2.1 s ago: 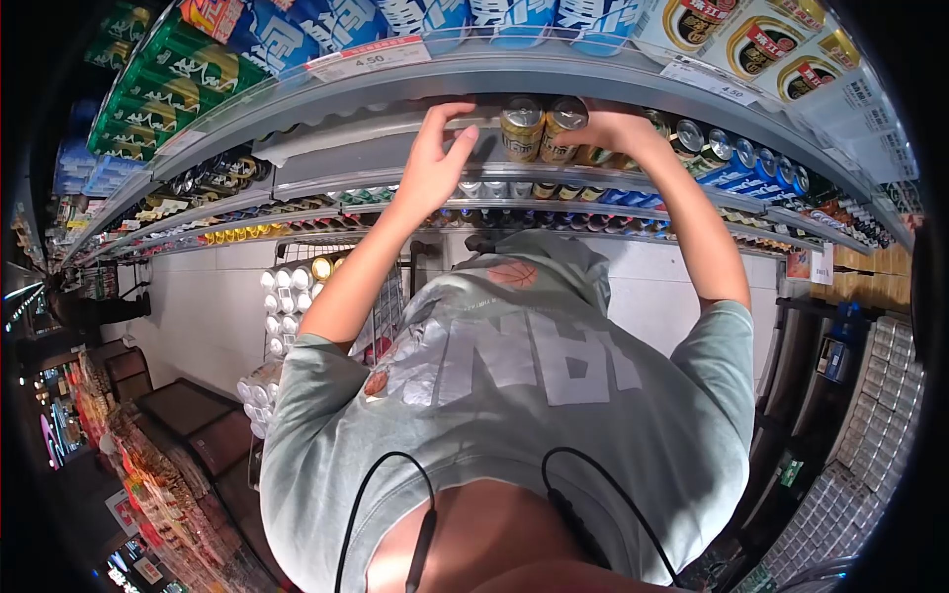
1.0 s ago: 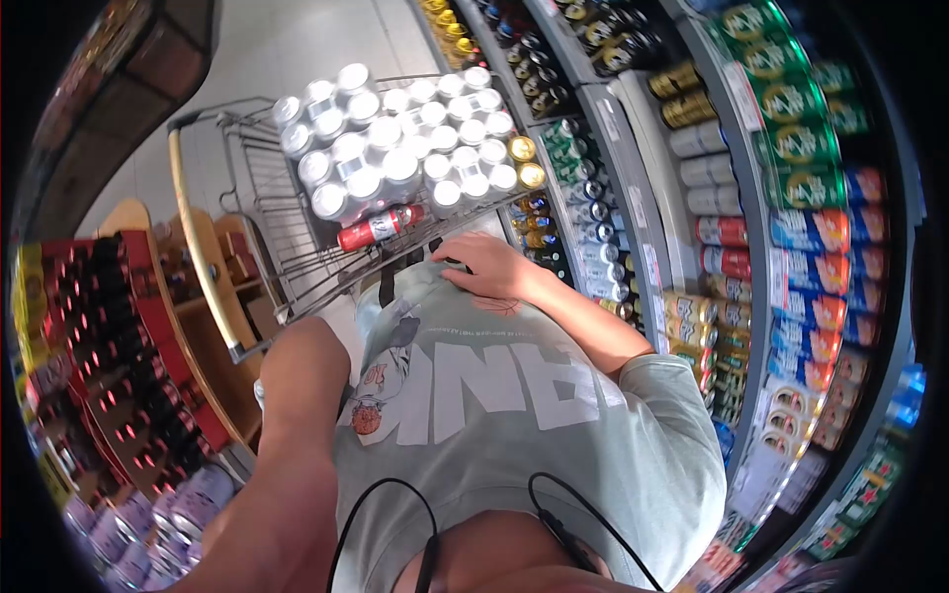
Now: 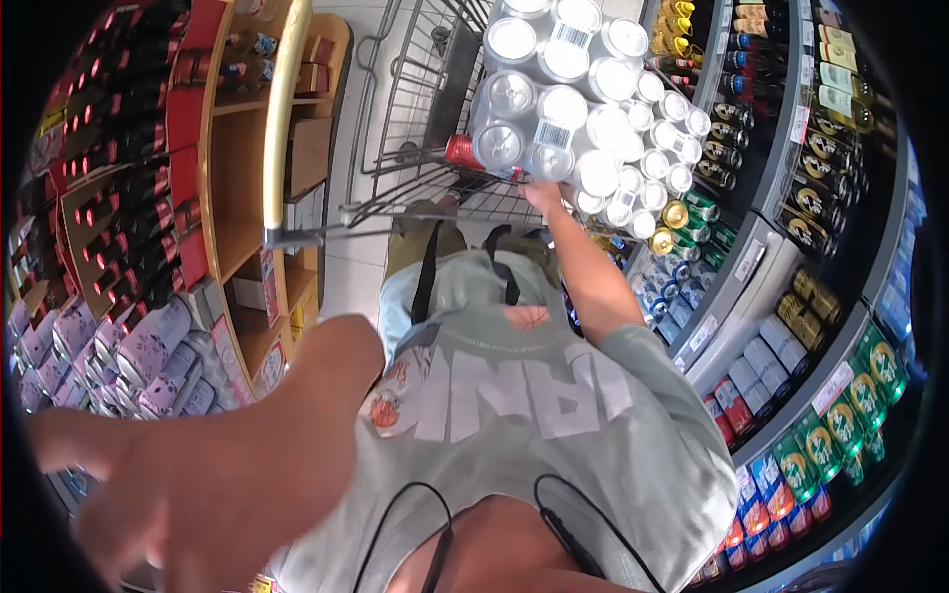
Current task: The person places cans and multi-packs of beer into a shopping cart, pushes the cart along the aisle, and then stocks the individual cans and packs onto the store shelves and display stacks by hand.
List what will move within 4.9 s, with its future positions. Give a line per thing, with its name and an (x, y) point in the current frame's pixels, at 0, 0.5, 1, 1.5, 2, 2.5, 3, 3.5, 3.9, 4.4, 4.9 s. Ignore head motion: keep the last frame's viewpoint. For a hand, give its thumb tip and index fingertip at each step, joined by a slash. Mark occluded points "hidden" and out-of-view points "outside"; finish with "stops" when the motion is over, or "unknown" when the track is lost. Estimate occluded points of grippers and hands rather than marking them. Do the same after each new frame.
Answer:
red Budweiser can: (466, 153) hidden hidden hidden (476, 178) (525, 235) (672, 362) (697, 391) stops
red Budweiser can: hidden hidden hidden hidden (532, 187) (606, 272) (624, 393) (657, 425) (685, 419) stops
left hand: (223, 571)/(106, 530) (467, 157)/(462, 135) (481, 164)/(477, 134) (465, 173)/(462, 152) (468, 204)/(450, 169) (533, 288)/(553, 234) (687, 408)/(714, 394) (703, 423)/(721, 423) (717, 412)/(716, 426) (707, 410)/(704, 417) (700, 424)/(716, 417)
right hand: (518, 186)/(527, 179) (517, 176)/(526, 173) (514, 171)/(523, 169) (515, 168)/(525, 167) (530, 201)/(555, 199) (620, 321)/(632, 302) (623, 422)/(639, 421) (651, 461)/(672, 455) (680, 449)/(704, 441) (688, 451)/(710, 441) (686, 454)/(710, 448)

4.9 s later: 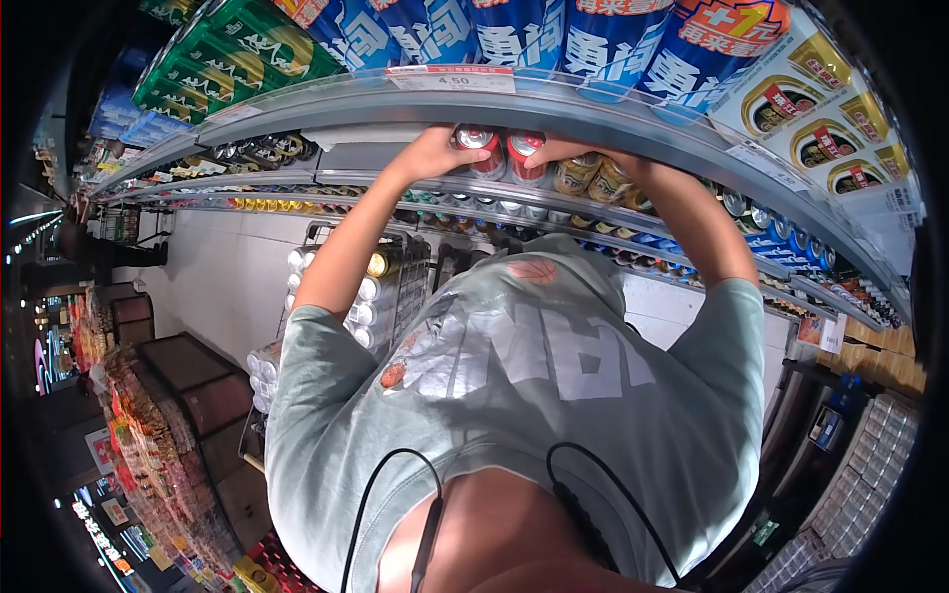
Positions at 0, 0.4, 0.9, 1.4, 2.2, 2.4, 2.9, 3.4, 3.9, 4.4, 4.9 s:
left hand: (489, 157)/(485, 117) (498, 159)/(498, 121) (466, 170)/(454, 132) (452, 342)/(454, 327) (457, 464)/(458, 457) (458, 464)/(459, 455) (420, 433)/(421, 425) (382, 415)/(369, 404) (391, 393)/(378, 384) (405, 395)/(394, 380) (402, 406)/(391, 392)
right hand: (531, 164)/(511, 112) (536, 162)/(529, 125) (566, 275)/(526, 227) unknown

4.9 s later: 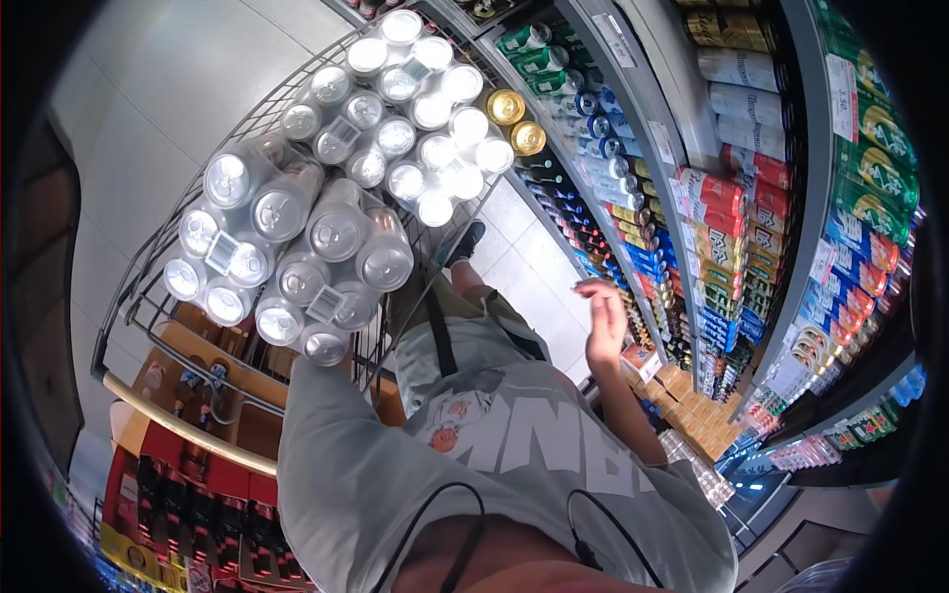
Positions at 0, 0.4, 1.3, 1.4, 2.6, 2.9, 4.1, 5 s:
silver beer can: hidden hidden hidden hidden (368, 327) (373, 373) (714, 143) (707, 161)
left hand: (367, 300)/(349, 273) (350, 316)/(330, 289) (364, 301)/(344, 277) (368, 294)/(348, 270) (393, 372)/(381, 337) (407, 424)/(396, 388) (752, 189)/(775, 174) (740, 185)/(760, 180)
right hand: (593, 296)/(585, 295) (558, 338)/(562, 341) (545, 333)/(535, 336) (546, 328)/(535, 330) (568, 315)/(561, 314) (578, 317)/(570, 315) (602, 312)/(595, 306) (756, 205)/(758, 187)

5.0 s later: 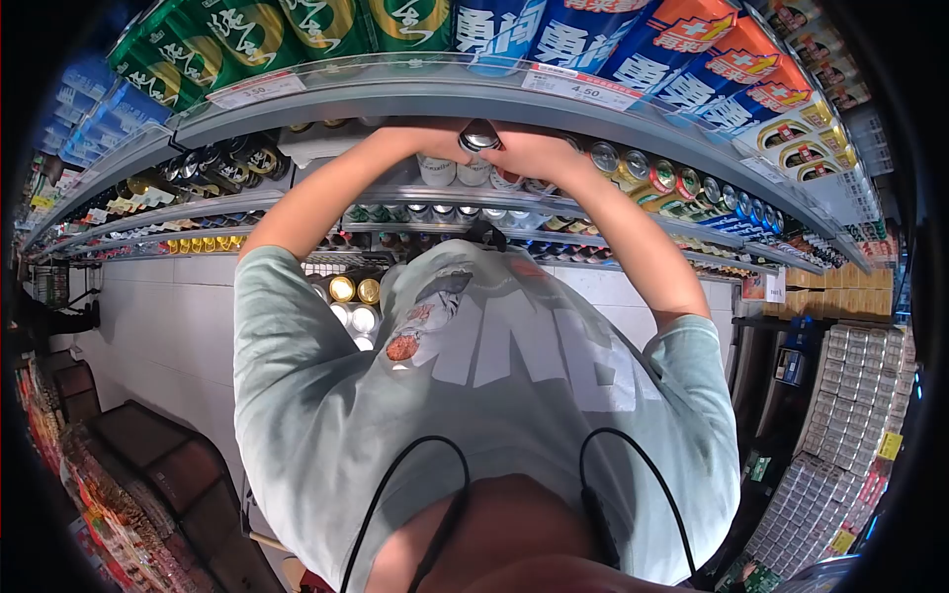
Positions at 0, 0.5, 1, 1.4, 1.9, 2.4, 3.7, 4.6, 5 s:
left hand: (471, 158)/(492, 116) (437, 136)/(438, 119) (436, 132)/(441, 120) (436, 130)/(441, 121) (376, 171)/(384, 166) (408, 337)/(396, 319) (397, 409)/(380, 419) (376, 418)/(371, 421) (387, 446)/(372, 439)
right hand: (487, 155)/(483, 133) (476, 157)/(468, 126) (467, 161)/(460, 123) (467, 161)/(460, 125) (469, 158)/(458, 119) (511, 306)/(517, 298) (457, 404)/(453, 401) (475, 405)/(471, 401) (452, 418)/(446, 416)

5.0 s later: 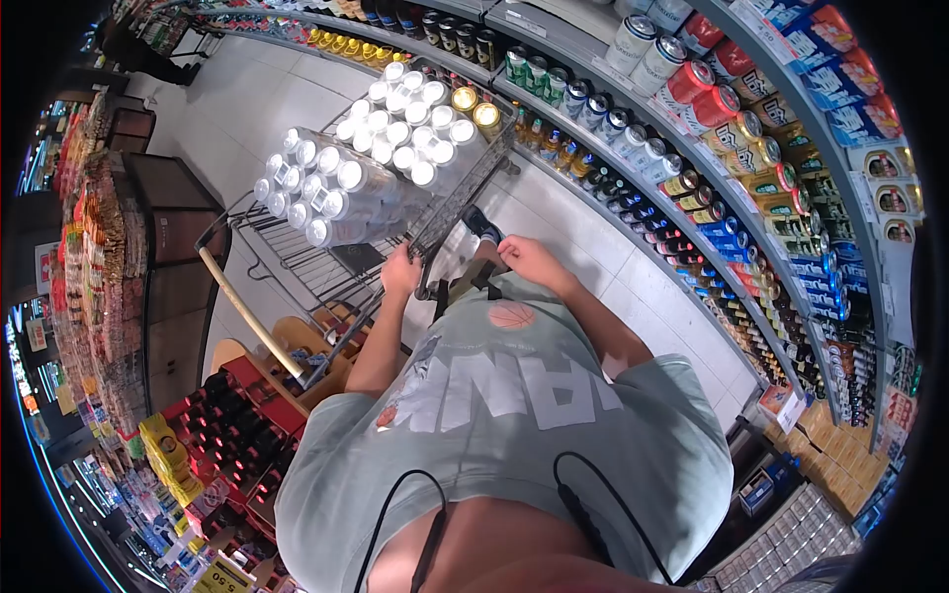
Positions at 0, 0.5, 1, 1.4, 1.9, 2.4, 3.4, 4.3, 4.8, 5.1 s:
gold beer can: (486, 116) (486, 116) (484, 121) (485, 121) (496, 107) (576, 25) (601, 29) stops
gold beer can: (464, 99) (464, 99) (471, 106) (472, 108) (473, 112) (471, 94) (577, 3) stops
left hand: (418, 257)/(407, 245) (446, 212)/(440, 201) (456, 103)/(469, 83) (464, 104)/(475, 86) (465, 108)/(475, 89) (469, 94)/(474, 72) (581, 2)/outside (587, 9)/outside (542, 12)/outside (478, 106)/(486, 101)
right hand: (506, 256)/(502, 251) (497, 139)/(493, 108) (483, 126)/(483, 98) (483, 126)/(483, 98) (496, 108)/(494, 80) (583, 19)/outside (600, 18)/outside (601, 17)/(603, 0) (612, 17)/outside (641, 114)/(639, 102)

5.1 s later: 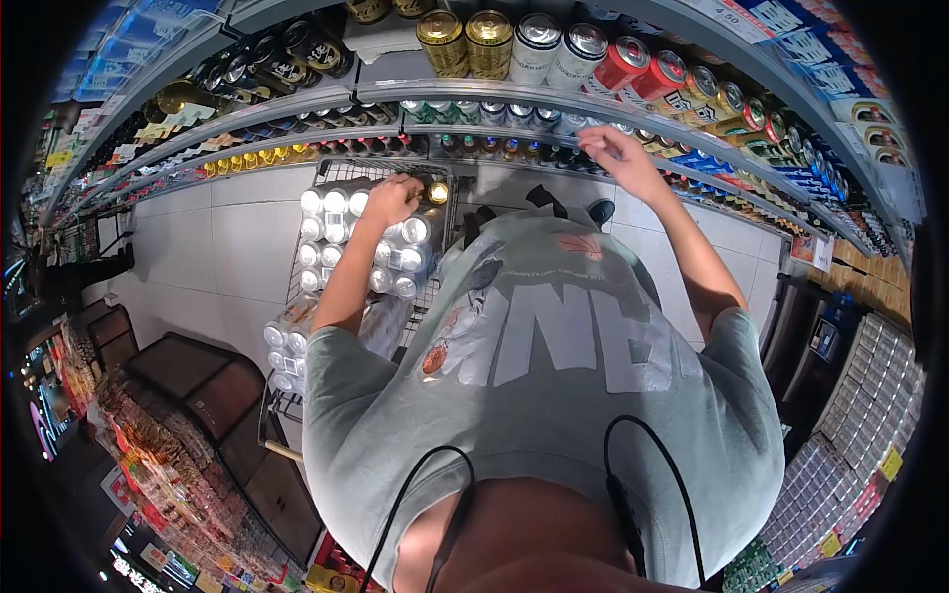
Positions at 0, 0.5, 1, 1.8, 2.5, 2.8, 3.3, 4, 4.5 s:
gold beer can: (414, 193) (414, 183) (415, 185) (363, 72) (396, 49) (401, 46) (394, 46) stops
left hand: (414, 200)/(418, 189) (419, 194)/(417, 172) (412, 200)/(406, 179) (355, 71)/(341, 51) (417, 37)/(375, 19) (425, 49)/(397, 24) (402, 61)/(401, 31) (423, 183)/(421, 176) (444, 199)/(436, 186)
right hand: (589, 152)/(580, 135) (633, 327)/(629, 323) (623, 278)/(621, 275) (627, 238)/(622, 234) (620, 261)/(615, 259) (622, 261)/(616, 257) (622, 259)/(617, 258) (621, 258)/(617, 256) (650, 276)/(645, 274)

